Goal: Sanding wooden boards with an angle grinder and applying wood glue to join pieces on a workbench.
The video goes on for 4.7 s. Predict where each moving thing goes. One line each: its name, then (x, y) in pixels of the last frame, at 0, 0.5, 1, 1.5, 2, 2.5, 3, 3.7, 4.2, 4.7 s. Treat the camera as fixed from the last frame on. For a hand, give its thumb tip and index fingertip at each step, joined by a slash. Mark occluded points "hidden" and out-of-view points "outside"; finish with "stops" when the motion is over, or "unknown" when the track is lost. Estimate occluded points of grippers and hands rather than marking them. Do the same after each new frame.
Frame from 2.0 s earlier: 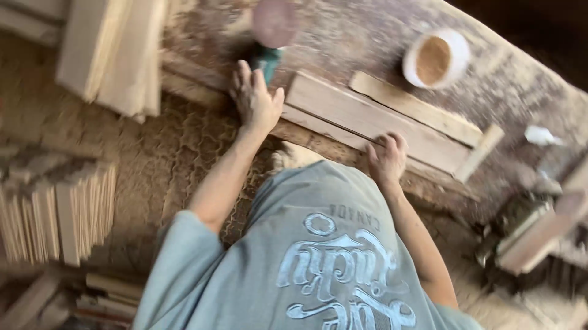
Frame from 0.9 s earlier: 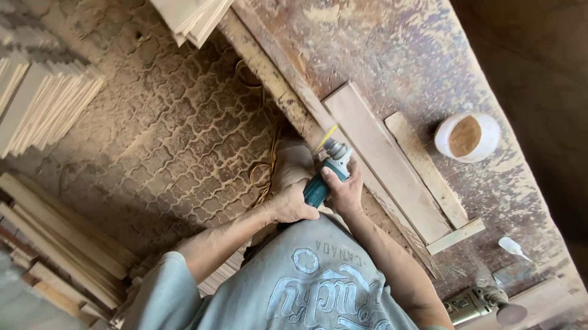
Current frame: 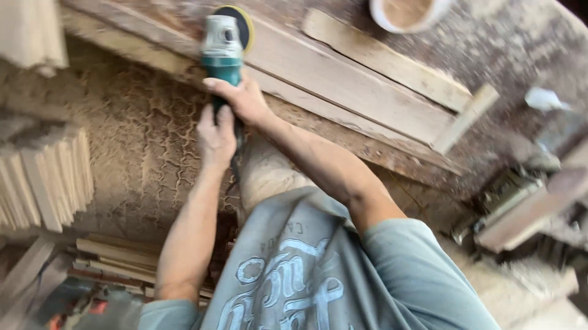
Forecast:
teal angle grinder: (222, 57) (409, 139) (243, 63) (446, 153) (263, 80) (371, 129) (301, 111) (387, 155) (340, 157) (182, 242)
left hand: (231, 112)/(228, 108) (378, 169)/(364, 151) (251, 115)/(247, 108) (416, 183)/(401, 169) (260, 133)/(255, 124) (349, 167)/(341, 158) (291, 157)/(284, 152) (363, 189)/(355, 182) (350, 206)/(333, 173) (211, 235)/(207, 221)
right hand: (210, 85)/(218, 78) (385, 145)/(381, 138) (235, 93)/(242, 84) (416, 160)/(415, 152) (251, 114)/(255, 98) (345, 146)/(349, 137) (283, 140)/(288, 126) (361, 169)/(365, 159) (348, 189)/(352, 157) (357, 94)/(379, 75)

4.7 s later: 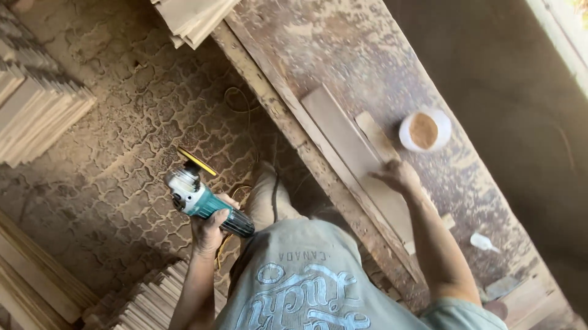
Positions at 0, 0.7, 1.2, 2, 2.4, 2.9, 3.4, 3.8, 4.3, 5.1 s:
teal angle grinder: (200, 202) (141, 109) (137, 113) (142, 93) (138, 93) (150, 74) (145, 53) (227, 80) (291, 100) (257, 124)
pinkish wooden board: (361, 165) (342, 45) (334, 6) (334, 6) (334, 6) (364, 64) (389, 79) stops
pale grooved wooden board: (184, 11) (184, 11) outside outside outside outside stops
pale grooved wooden board: hidden outside outside outside (236, 0) outside stops
left hand: (228, 209)/(226, 199) (162, 112)/(158, 114) (154, 121)/(154, 121) (156, 104)/(157, 100) (153, 105)/(151, 100) (167, 84)/(165, 89) (172, 71)/(165, 64) (226, 127)/(215, 112) (288, 158)/(271, 137) (269, 157)/(263, 151)
right hand: (367, 175)/(384, 172) (343, 64)/(358, 74) outside outside outside (344, 76)/(378, 82) (238, 67)/(253, 55) (197, 74)/(226, 75) (282, 99)/(303, 98) (427, 131)/(426, 112)

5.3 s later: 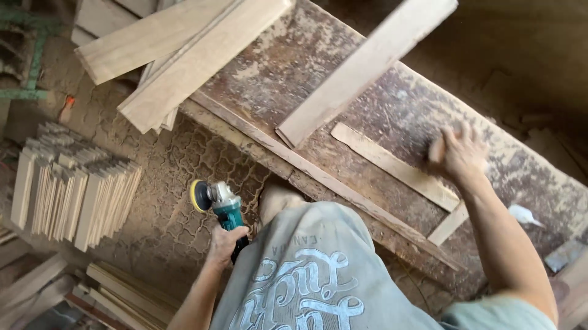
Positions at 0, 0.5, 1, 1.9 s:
teal angle grinder: (227, 211) (215, 226) (192, 219) (178, 210)
pinkish wooden board: (367, 69) (363, 56) (311, 48) (273, 50)
white tub of brown paste: (446, 149) (471, 160) hidden hidden
pale grooved wooden board: (161, 32) (161, 32) (161, 32) (226, 63)
left hand: (248, 228)/(241, 225) (233, 240)/(229, 243) (206, 229)/(205, 228) (189, 216)/(190, 215)
right hand: (437, 153)/(439, 125) (359, 120)/(344, 86) (287, 84)/(258, 79) (221, 60)/(212, 40)

